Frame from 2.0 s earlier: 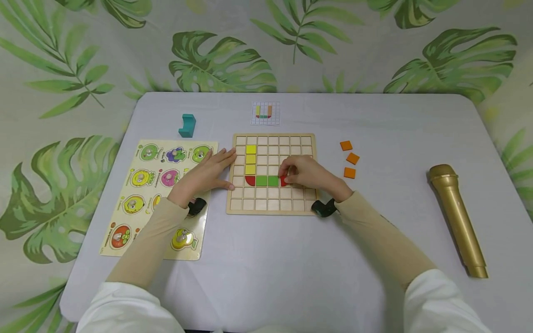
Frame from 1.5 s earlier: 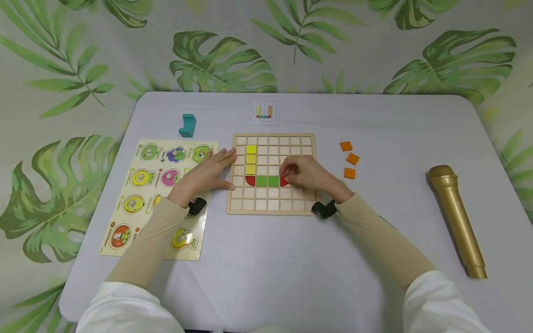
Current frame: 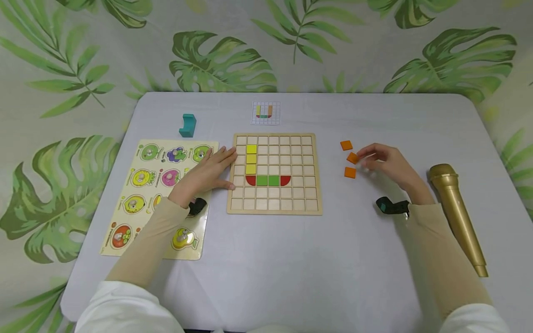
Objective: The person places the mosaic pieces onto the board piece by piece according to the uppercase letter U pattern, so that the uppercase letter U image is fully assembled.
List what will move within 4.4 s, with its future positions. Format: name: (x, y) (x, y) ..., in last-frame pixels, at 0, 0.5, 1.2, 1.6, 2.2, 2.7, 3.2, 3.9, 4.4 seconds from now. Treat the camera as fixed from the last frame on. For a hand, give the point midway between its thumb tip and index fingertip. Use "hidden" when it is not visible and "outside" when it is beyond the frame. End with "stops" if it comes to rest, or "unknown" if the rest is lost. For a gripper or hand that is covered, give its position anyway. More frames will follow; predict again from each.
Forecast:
orange square tile: (350, 173) (350, 173) (349, 174) (332, 169) (292, 168) (285, 170) stops
right hand: (361, 159) (356, 168) (351, 172) (334, 165) (293, 165) (287, 167) (291, 165) (340, 148) (359, 146)

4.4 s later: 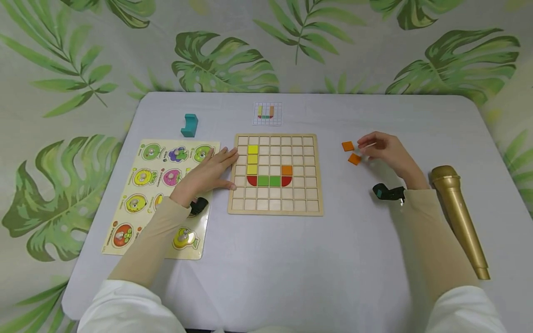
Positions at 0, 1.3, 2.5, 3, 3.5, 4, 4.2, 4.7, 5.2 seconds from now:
orange square tile: (355, 159) (355, 163) (289, 159) stops
right hand: (361, 147) (356, 161) (292, 156) (290, 157) (300, 152) (333, 142) (347, 139) (354, 142) (352, 146)

